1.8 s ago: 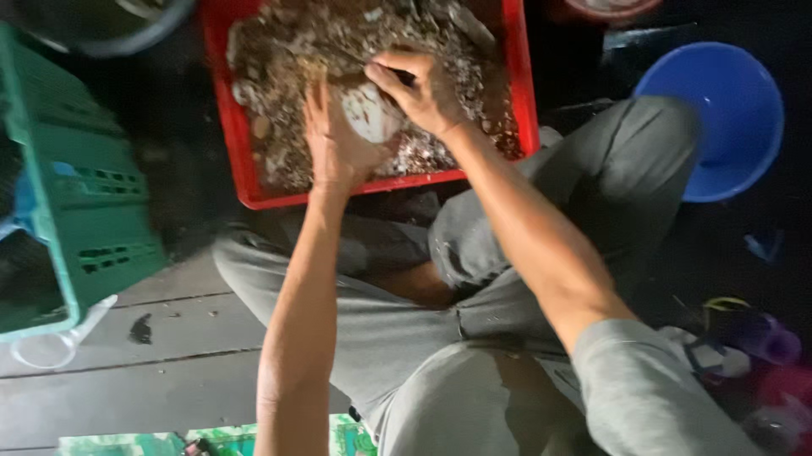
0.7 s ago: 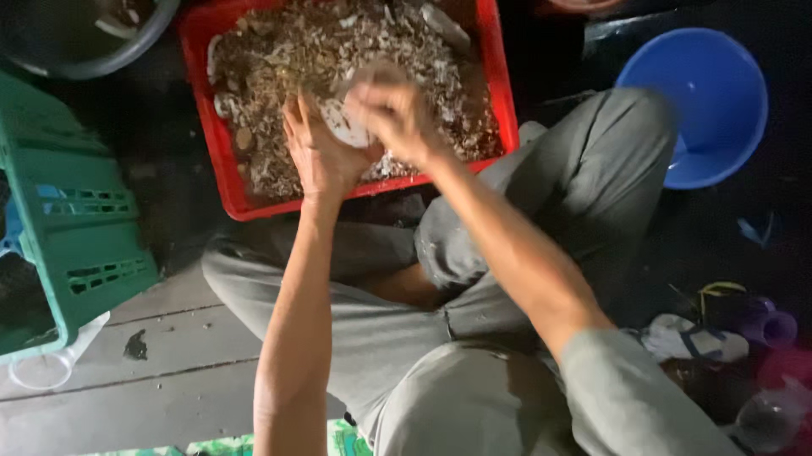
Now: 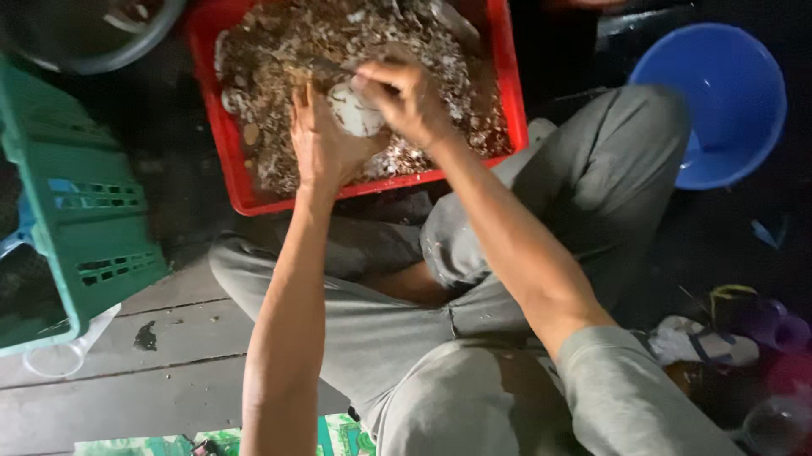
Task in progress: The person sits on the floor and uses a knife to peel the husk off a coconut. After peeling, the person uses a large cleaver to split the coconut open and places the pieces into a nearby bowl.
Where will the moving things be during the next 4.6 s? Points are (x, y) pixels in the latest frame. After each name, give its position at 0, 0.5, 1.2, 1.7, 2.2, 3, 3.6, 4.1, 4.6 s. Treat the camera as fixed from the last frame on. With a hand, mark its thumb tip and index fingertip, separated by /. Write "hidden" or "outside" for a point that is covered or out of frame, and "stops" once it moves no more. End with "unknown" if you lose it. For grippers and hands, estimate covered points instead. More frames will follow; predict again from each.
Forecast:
small dark peeling knife: (340, 70) (354, 65) (330, 90) (394, 60) (337, 75) (341, 76) (387, 60) (341, 82) (343, 82)
left hand: (382, 135)/(321, 78) (371, 139)/(302, 72) (385, 136)/(326, 89) (384, 141)/(294, 71) (374, 144)/(320, 71) (379, 137)/(302, 72) (382, 159)/(307, 66) (383, 139)/(313, 83) (383, 140)/(321, 86)
right hand: (353, 95)/(353, 94) (372, 104)/(366, 94) (358, 94)/(354, 90) (405, 75)/(400, 64) (339, 89)/(339, 84) (357, 101)/(357, 99) (403, 80)/(396, 69) (370, 91)/(364, 86) (368, 92)/(366, 79)

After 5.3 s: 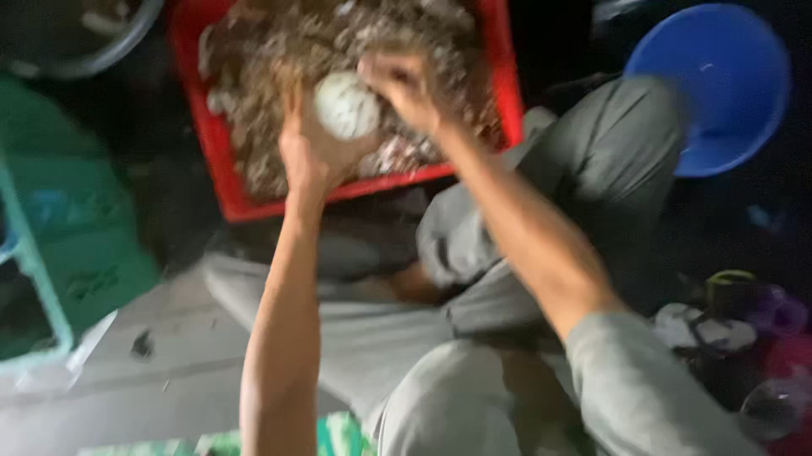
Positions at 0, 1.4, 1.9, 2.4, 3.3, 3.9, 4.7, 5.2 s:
white coconut: (346, 106) (346, 91) (349, 90) (349, 110) (352, 97) (352, 109) (350, 113) (340, 114)
small dark peeling knife: (355, 61) (358, 56) (356, 61) (325, 76) (350, 52) (327, 75) (397, 35) (311, 88)
left hand: (380, 125)/(302, 60) (389, 116)/(316, 66) (393, 123)/(296, 65) (387, 126)/(317, 65) (387, 118)/(301, 61) (385, 127)/(304, 54) (363, 163)/(336, 64) (378, 130)/(318, 71)
right hand: (362, 81)/(366, 87) (361, 81)/(360, 74) (364, 82)/(360, 72) (349, 88)/(349, 83) (353, 86)/(351, 86) (353, 73)/(347, 67) (406, 58)/(396, 55) (352, 86)/(352, 81)

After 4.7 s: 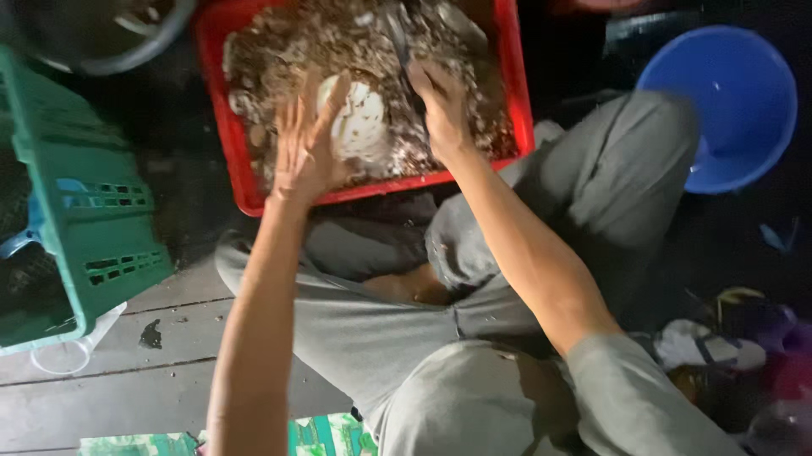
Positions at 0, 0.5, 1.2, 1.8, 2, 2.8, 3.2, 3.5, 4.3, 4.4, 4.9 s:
white coconut: (357, 122) (346, 122) (350, 117) (345, 119) (354, 105) (363, 104) (350, 109) (356, 106) (358, 113) (358, 106) (353, 111)
small dark peeling knife: (402, 48) (319, 98) (370, 70) (376, 52) (387, 46) (363, 57) (331, 92) (342, 90) (386, 62) (386, 49) (345, 66)
left hand: (367, 170)/(344, 74) (382, 138)/(326, 81) (377, 139)/(296, 75) (385, 149)/(312, 60) (383, 139)/(317, 68) (394, 147)/(325, 79) (392, 122)/(329, 79) (391, 128)/(330, 84) (390, 135)/(302, 73) (391, 136)/(306, 68) (387, 133)/(314, 80)
right hand: (410, 70)/(401, 68) (358, 96)/(358, 91) (360, 83)/(359, 82) (402, 71)/(399, 58) (400, 74)/(391, 75) (370, 89)/(365, 87) (370, 102)/(369, 92) (363, 95)/(360, 87) (402, 76)/(397, 69) (408, 75)/(403, 67) (350, 89)/(351, 86)

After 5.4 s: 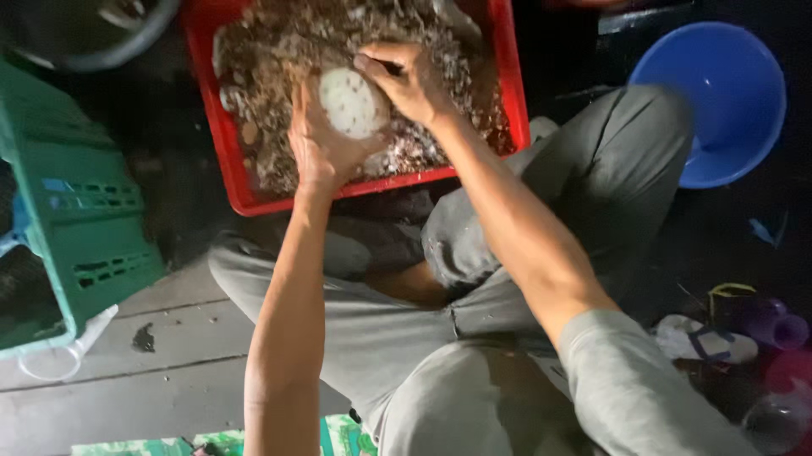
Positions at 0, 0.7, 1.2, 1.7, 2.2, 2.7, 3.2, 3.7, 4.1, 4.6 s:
small dark peeling knife: (345, 52) (307, 99) (385, 43) (345, 48) (370, 56) (358, 49) (324, 49) (367, 57) (318, 61) (359, 59)
left hand: (383, 136)/(299, 69) (384, 137)/(339, 83) (377, 132)/(324, 50) (380, 139)/(317, 67) (388, 137)/(317, 57) (380, 144)/(319, 63) (378, 140)/(326, 73) (385, 142)/(306, 76) (396, 130)/(313, 74) (388, 118)/(308, 67)
right hand: (347, 76)/(344, 71) (338, 79)/(342, 80) (401, 56)/(395, 50) (344, 70)/(342, 64) (378, 75)/(375, 73) (360, 81)/(356, 79) (339, 87)/(337, 77) (389, 80)/(384, 75) (334, 77)/(340, 73) (368, 87)/(366, 73)

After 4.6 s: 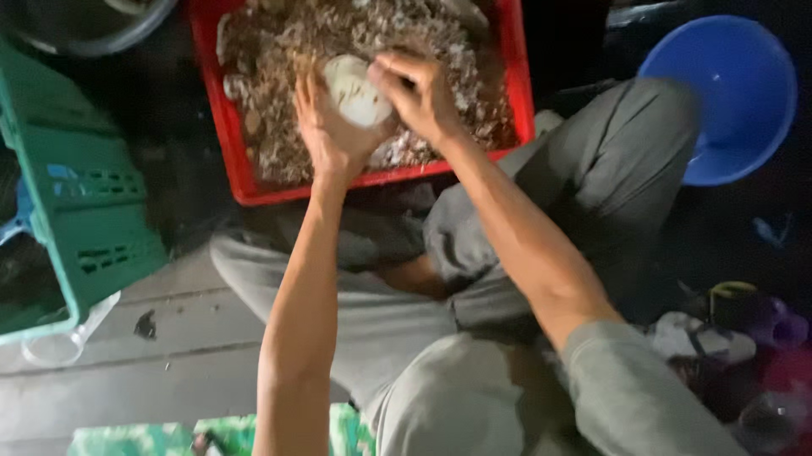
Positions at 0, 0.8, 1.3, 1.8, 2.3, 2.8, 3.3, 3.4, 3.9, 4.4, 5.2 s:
white coconut: (358, 91) (367, 99) (360, 94) (366, 96) (372, 101) (372, 108) (376, 108) (372, 108) (368, 108) (368, 108) (373, 102)
small dark peeling knife: (365, 57) (363, 50) (378, 62) (340, 49) (392, 57) (417, 31) (414, 29) (412, 35) (354, 70) (349, 71) (401, 61)
left hand: (394, 116)/(315, 65) (397, 138)/(326, 66) (388, 123)/(311, 70) (405, 126)/(322, 67) (397, 144)/(324, 54) (398, 146)/(329, 59) (392, 162)/(345, 62) (400, 146)/(341, 60) (402, 135)/(352, 75) (398, 138)/(353, 92) (400, 139)/(339, 68)
right hand: (375, 85)/(372, 71) (371, 80)/(374, 79) (394, 88)/(390, 71) (365, 78)/(364, 60) (409, 71)/(404, 66) (432, 50)/(424, 40) (429, 47)/(421, 49) (427, 46)/(424, 58) (374, 86)/(372, 81) (368, 90)/(365, 78) (416, 70)/(413, 55)

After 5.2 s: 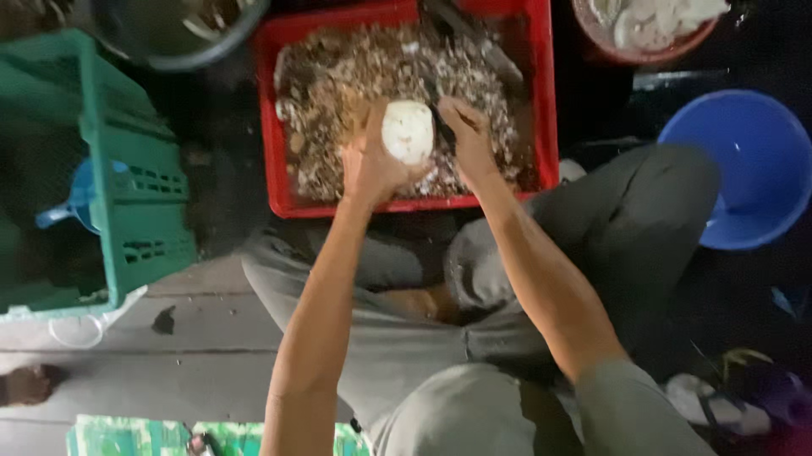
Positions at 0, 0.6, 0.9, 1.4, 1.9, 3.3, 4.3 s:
small dark peeling knife: (434, 99) (379, 111) (400, 113) (453, 87) (399, 97) (392, 91) (386, 107)
left hand: (426, 166)/(381, 99) (428, 164)/(388, 107) (424, 167)/(390, 123) (430, 167)/(369, 90) (424, 164)/(372, 107) stops
right hand: (447, 108)/(445, 95) (404, 111)/(403, 109) (418, 116)/(411, 105) (461, 105)/(454, 98) (408, 112)/(402, 104) (400, 124)/(397, 114) (401, 117)/(399, 105)

